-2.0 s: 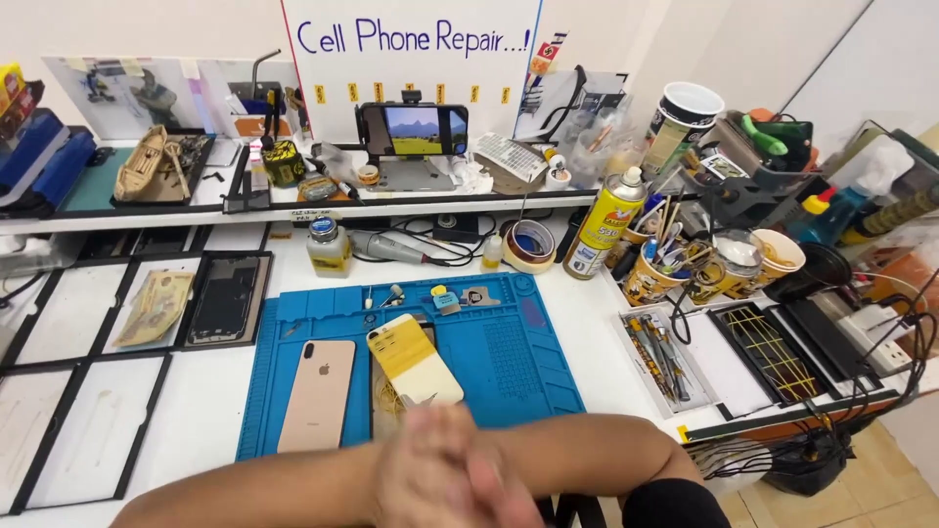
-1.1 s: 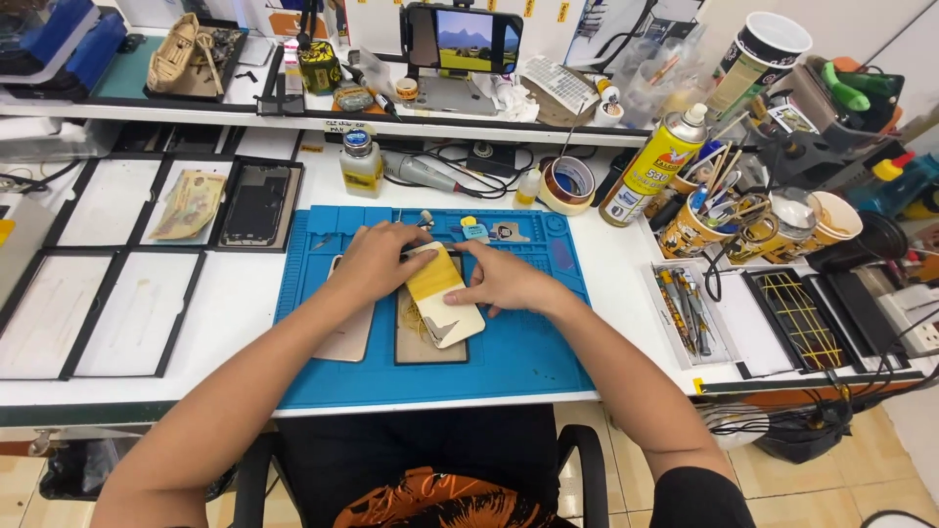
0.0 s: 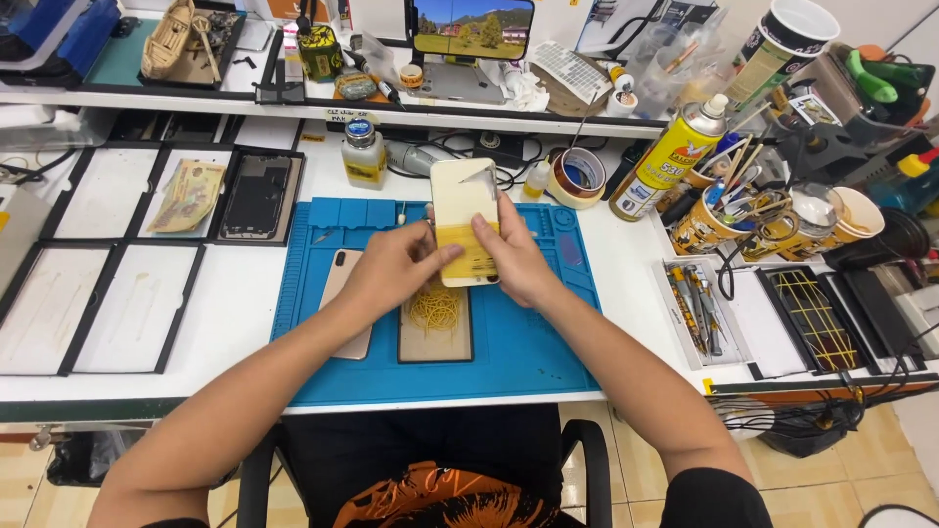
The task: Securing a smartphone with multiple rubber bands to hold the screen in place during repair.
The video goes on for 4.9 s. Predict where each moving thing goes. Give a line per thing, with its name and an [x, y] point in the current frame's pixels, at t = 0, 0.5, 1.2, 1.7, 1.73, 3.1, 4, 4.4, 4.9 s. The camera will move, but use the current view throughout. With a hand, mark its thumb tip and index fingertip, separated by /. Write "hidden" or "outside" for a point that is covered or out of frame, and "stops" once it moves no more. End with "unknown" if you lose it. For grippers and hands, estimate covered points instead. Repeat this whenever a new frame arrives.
left hand: [456, 245]/[433, 246] [450, 237]/[445, 232] [446, 240]/[444, 240] [447, 235]/[449, 236] [450, 237]/[450, 236] [432, 227]/[431, 225] [449, 240]/[450, 234] stops
right hand: [473, 214]/[472, 182] [494, 213]/[478, 206] [485, 212]/[468, 202] [492, 203]/[466, 194] [492, 204]/[467, 195] [500, 187]/[450, 205] [476, 216]/[454, 208] stops

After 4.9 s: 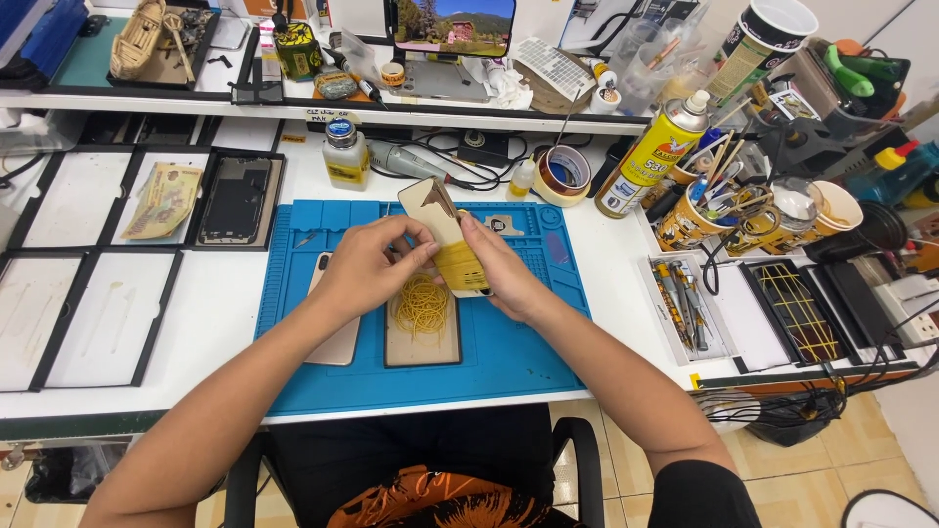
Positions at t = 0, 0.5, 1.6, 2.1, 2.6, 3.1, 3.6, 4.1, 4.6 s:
cream smartphone wrapped in yellow rubber bands: [446, 238] [446, 235] [456, 234] [476, 212] [465, 223] [440, 244] [438, 243] [439, 244] [446, 236]
left hand: [430, 246]/[431, 243] [435, 254]/[434, 243] [339, 174]/[343, 173] [415, 272]/[420, 267] [419, 259]/[417, 254] [429, 253]/[429, 244] [426, 254]/[426, 245] [425, 255]/[427, 247] [432, 247]/[434, 245]
right hand: [466, 214]/[442, 209] [473, 213]/[449, 208] [469, 199]/[428, 225] [503, 183]/[456, 196] [483, 191]/[446, 204] [459, 222]/[431, 226] [457, 221]/[437, 216] [452, 224]/[430, 213] [469, 213]/[438, 213]

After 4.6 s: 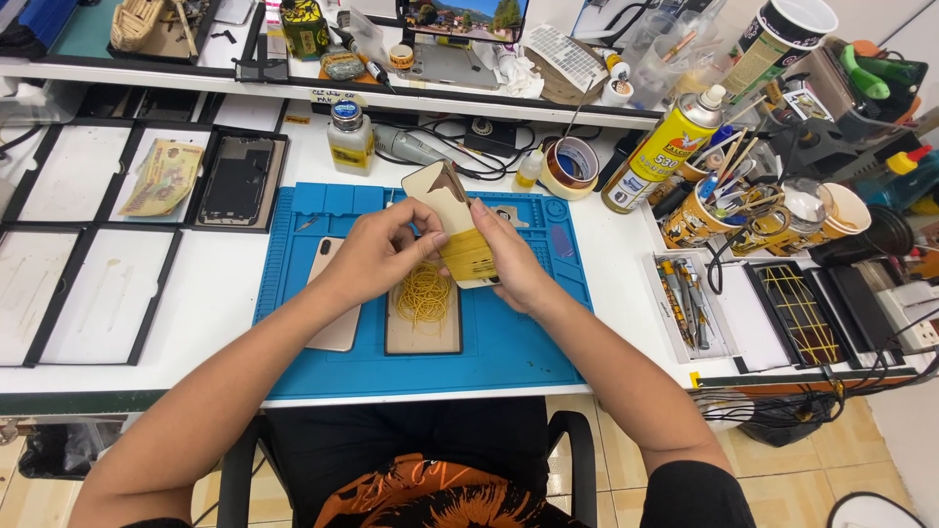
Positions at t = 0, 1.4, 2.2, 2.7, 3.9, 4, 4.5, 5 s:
cream smartphone wrapped in yellow rubber bands: [452, 224] [461, 224] [475, 207] [459, 218] [448, 233] [448, 232] [451, 233] [439, 251]
left hand: [438, 235]/[440, 233] [363, 160]/[361, 159] [422, 259]/[424, 256] [430, 242]/[432, 223] [438, 242]/[437, 236] [437, 242]/[437, 237] [443, 255]/[447, 232] [352, 164]/[350, 161]
right hand: [476, 202]/[443, 201] [479, 189]/[430, 213] [500, 176]/[461, 188] [485, 192]/[452, 200] [465, 212]/[438, 198] [465, 211]/[439, 198] [472, 206]/[444, 195] [455, 226]/[420, 227]

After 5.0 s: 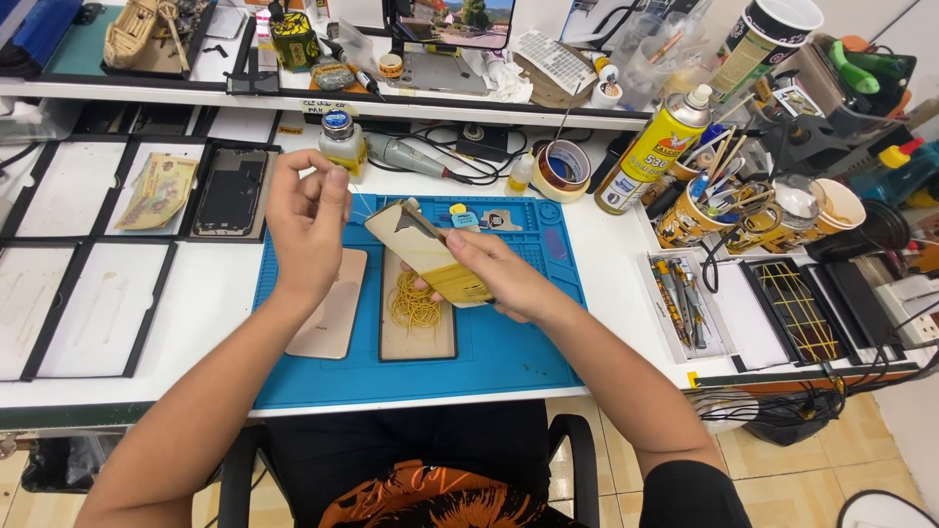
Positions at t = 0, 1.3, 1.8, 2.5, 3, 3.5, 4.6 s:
cream smartphone wrapped in yellow rubber bands: [428, 255] [435, 230] [435, 230] [436, 232] [436, 232] [436, 232] [448, 218]
left hand: [339, 171]/[337, 168] [421, 240]/[419, 230] [421, 243]/[421, 234] [420, 240]/[423, 236] [422, 245]/[423, 236] stops
right hand: [442, 230]/[409, 232] [456, 215]/[436, 203] [454, 217]/[439, 199] [454, 220]/[438, 199] [453, 221]/[437, 198] [454, 219]/[436, 200] [473, 203]/[447, 186]

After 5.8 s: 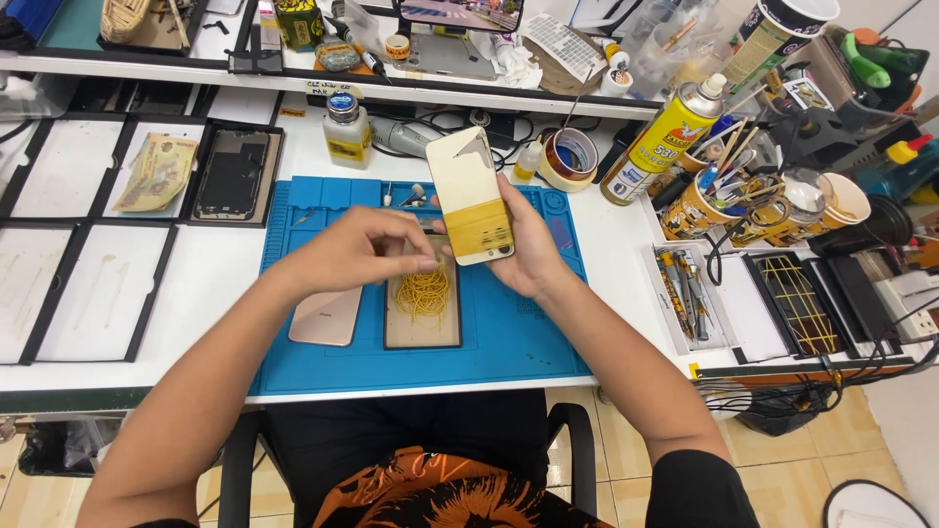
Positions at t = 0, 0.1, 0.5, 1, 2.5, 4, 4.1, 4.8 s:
cream smartphone wrapped in yellow rubber bands: [471, 197] [468, 200] [471, 200] [470, 202] [445, 220] [419, 245] [432, 232] [469, 194]
left hand: [427, 248]/[434, 247] [435, 263]/[442, 267] [437, 272]/[441, 271] [416, 245]/[415, 245] [436, 229]/[438, 225] [295, 129]/[300, 123] [282, 114]/[289, 113] [425, 255]/[429, 256]
right hand: [496, 169]/[451, 181] [495, 170]/[451, 181] [499, 172]/[454, 182] [495, 181]/[454, 184] [463, 212]/[439, 192] [433, 248]/[411, 226] [444, 232]/[418, 215] [498, 178]/[459, 179]

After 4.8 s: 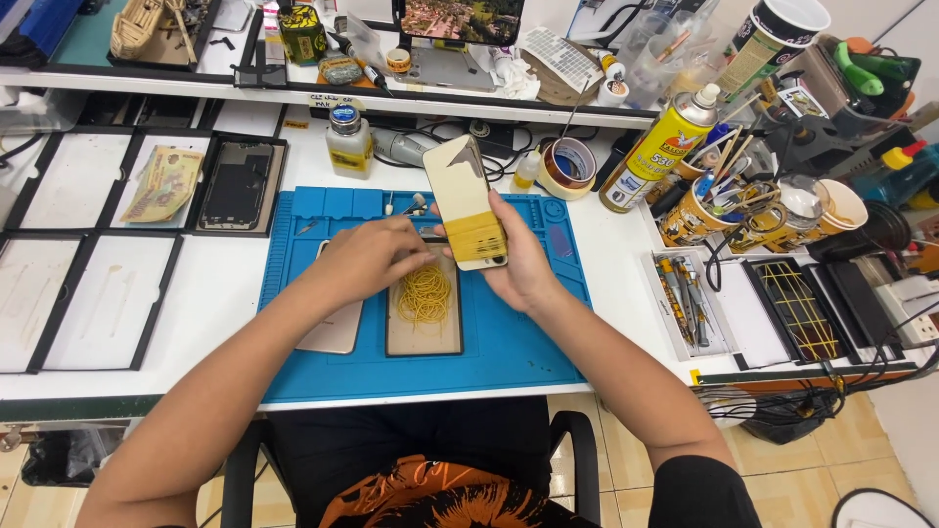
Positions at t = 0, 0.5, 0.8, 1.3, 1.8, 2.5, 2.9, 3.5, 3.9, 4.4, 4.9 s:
cream smartphone wrapped in yellow rubber bands: [465, 204] [438, 234] [438, 233] [445, 228] [432, 253] [469, 216] [475, 203] [435, 242] [432, 232] stops
left hand: [423, 265]/[427, 265] [432, 245]/[433, 235] [429, 241]/[431, 236] [435, 236]/[440, 236] [413, 213]/[413, 213] [359, 164]/[364, 167] [419, 271]/[421, 270] [419, 215]/[426, 215] [416, 211]/[425, 206] [426, 204]/[429, 210] [417, 203]/[421, 202]
right hand: [493, 188]/[455, 189] [456, 227]/[438, 198] [455, 227]/[433, 200] [461, 219]/[439, 202] [439, 230]/[416, 225] [488, 192]/[446, 203] [483, 199]/[468, 181] [535, 403]/[510, 359] [549, 354]/[550, 339] [533, 358]/[532, 342] [523, 405]/[526, 384]

